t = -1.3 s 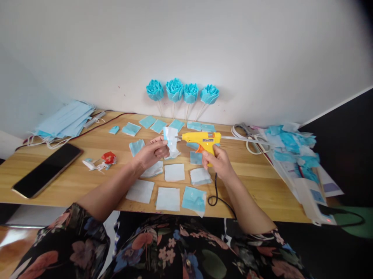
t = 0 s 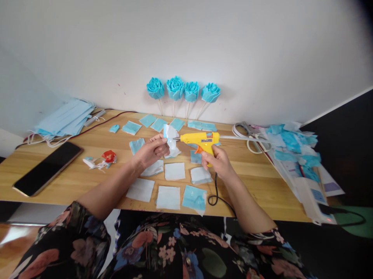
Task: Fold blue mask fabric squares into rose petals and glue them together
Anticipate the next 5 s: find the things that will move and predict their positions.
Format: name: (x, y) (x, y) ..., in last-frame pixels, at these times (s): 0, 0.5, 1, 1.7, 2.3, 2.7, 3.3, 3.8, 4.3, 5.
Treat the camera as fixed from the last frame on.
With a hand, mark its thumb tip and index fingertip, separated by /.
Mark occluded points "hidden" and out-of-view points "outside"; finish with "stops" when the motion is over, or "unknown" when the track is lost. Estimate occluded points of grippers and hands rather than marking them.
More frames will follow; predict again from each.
yellow hot glue gun: (201, 140) (199, 142) (202, 140) (241, 155) stops
blue and white mask fabric piece: (170, 135) (170, 135) (165, 133) (173, 140) (174, 139) (176, 136) (179, 137) (180, 139) (177, 146) (179, 141)
left hand: (169, 139)/(164, 144) (168, 138)/(163, 143) (168, 138)/(157, 144) (171, 143)/(165, 148) (173, 144)/(170, 146) (174, 143)/(171, 145) (175, 143)/(176, 141) (176, 144)/(173, 142) (175, 148)/(171, 149) (174, 142)/(174, 133)
right hand: (201, 152)/(203, 156) (200, 154)/(203, 158) (201, 151)/(204, 156) (242, 152)/(246, 162) (172, 153)/(182, 124) (176, 145)/(181, 125) (179, 143)/(178, 128) (178, 144)/(177, 129) (190, 136)/(186, 129) (188, 138)/(186, 139)

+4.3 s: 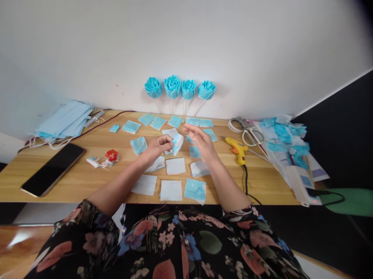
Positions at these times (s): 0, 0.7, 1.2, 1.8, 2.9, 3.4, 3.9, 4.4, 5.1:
blue and white mask fabric piece: (177, 143) (179, 137) (180, 141) (175, 143) (177, 141) (179, 142) (179, 142) (176, 142) (172, 134)
left hand: (175, 144)/(172, 145) (174, 139)/(174, 130) (176, 140)/(178, 138) (173, 139)/(171, 145) (173, 138)/(172, 142) (173, 137)/(175, 138) (176, 142)/(173, 144) (178, 142)/(174, 145) (171, 136)/(170, 140)
right hand: (189, 132)/(184, 125) (187, 135)/(185, 136) (186, 135)/(185, 137) (180, 141)/(177, 142) (178, 142)/(179, 127) (179, 143)/(178, 128) (181, 144)/(180, 125) (178, 145)/(177, 126) (176, 145)/(177, 136)

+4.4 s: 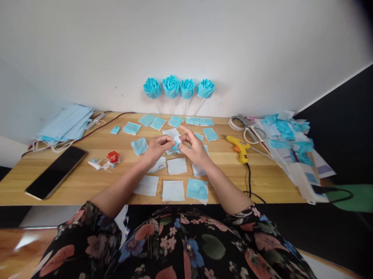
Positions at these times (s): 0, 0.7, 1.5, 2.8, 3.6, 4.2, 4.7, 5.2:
blue and white mask fabric piece: (177, 142) (172, 134) (175, 139) (178, 140) (181, 137) (173, 132) (172, 133) (176, 136)
left hand: (178, 142)/(174, 145) (171, 136)/(170, 140) (175, 141)/(173, 144) (180, 146)/(172, 150) (171, 135)/(172, 136) (169, 135)/(165, 143) (170, 136)/(166, 143) (175, 140)/(170, 145)
right hand: (179, 145)/(177, 126) (177, 145)/(177, 136) (180, 141)/(180, 141) (177, 145)/(176, 129) (183, 138)/(181, 125) (181, 136)/(175, 135) (179, 140)/(176, 137) (178, 142)/(181, 122)

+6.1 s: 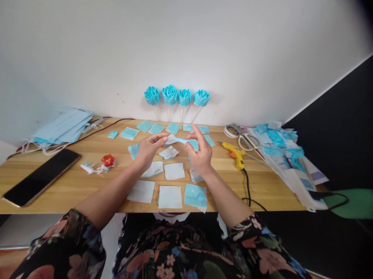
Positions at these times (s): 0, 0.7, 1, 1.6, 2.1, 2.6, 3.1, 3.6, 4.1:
yellow hot glue gun: (235, 153) (235, 153) (235, 153) (235, 153) (235, 153) (235, 153) (234, 152) (241, 136) (215, 134)
blue and white mask fabric piece: (181, 141) (180, 139) (177, 140) (174, 142) (172, 142) (167, 137) (169, 137) stops
left hand: (168, 137)/(168, 136) (173, 144)/(173, 137) (173, 144)/(171, 143) (175, 146)/(171, 147) (174, 145)/(169, 146) (168, 140)/(165, 141) stops
right hand: (186, 141)/(189, 124) (181, 139)/(189, 124) (177, 144)/(184, 125) (173, 146)/(180, 127) (174, 146)/(178, 128) (198, 131)/(193, 130) (233, 160)/(239, 162) (236, 155)/(238, 149) (215, 148)/(212, 140)

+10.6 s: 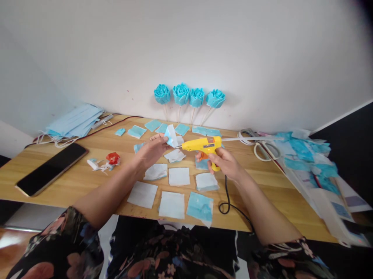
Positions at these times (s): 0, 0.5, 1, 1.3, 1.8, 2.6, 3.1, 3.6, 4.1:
yellow hot glue gun: (203, 146) (206, 144) (205, 144) (205, 145) (205, 145) (203, 147) (211, 141) stops
blue and white mask fabric piece: (171, 136) (173, 138) (173, 138) (173, 138) (173, 138) (172, 137) (176, 142) (177, 146) (177, 147)
left hand: (169, 137)/(167, 141) (171, 139)/(168, 142) (171, 139)/(168, 143) (170, 140)/(168, 143) (171, 139)/(170, 142) (170, 139)/(167, 142) (173, 142)/(170, 146) (175, 146)/(172, 150) (176, 147)/(173, 149)
right hand: (208, 153)/(199, 149) (209, 151)/(202, 151) (207, 152)/(201, 153) (207, 152)/(202, 153) (206, 152)/(201, 153) (204, 155)/(197, 152) (213, 148)/(206, 150) (210, 150)/(203, 152) (209, 150)/(205, 155)

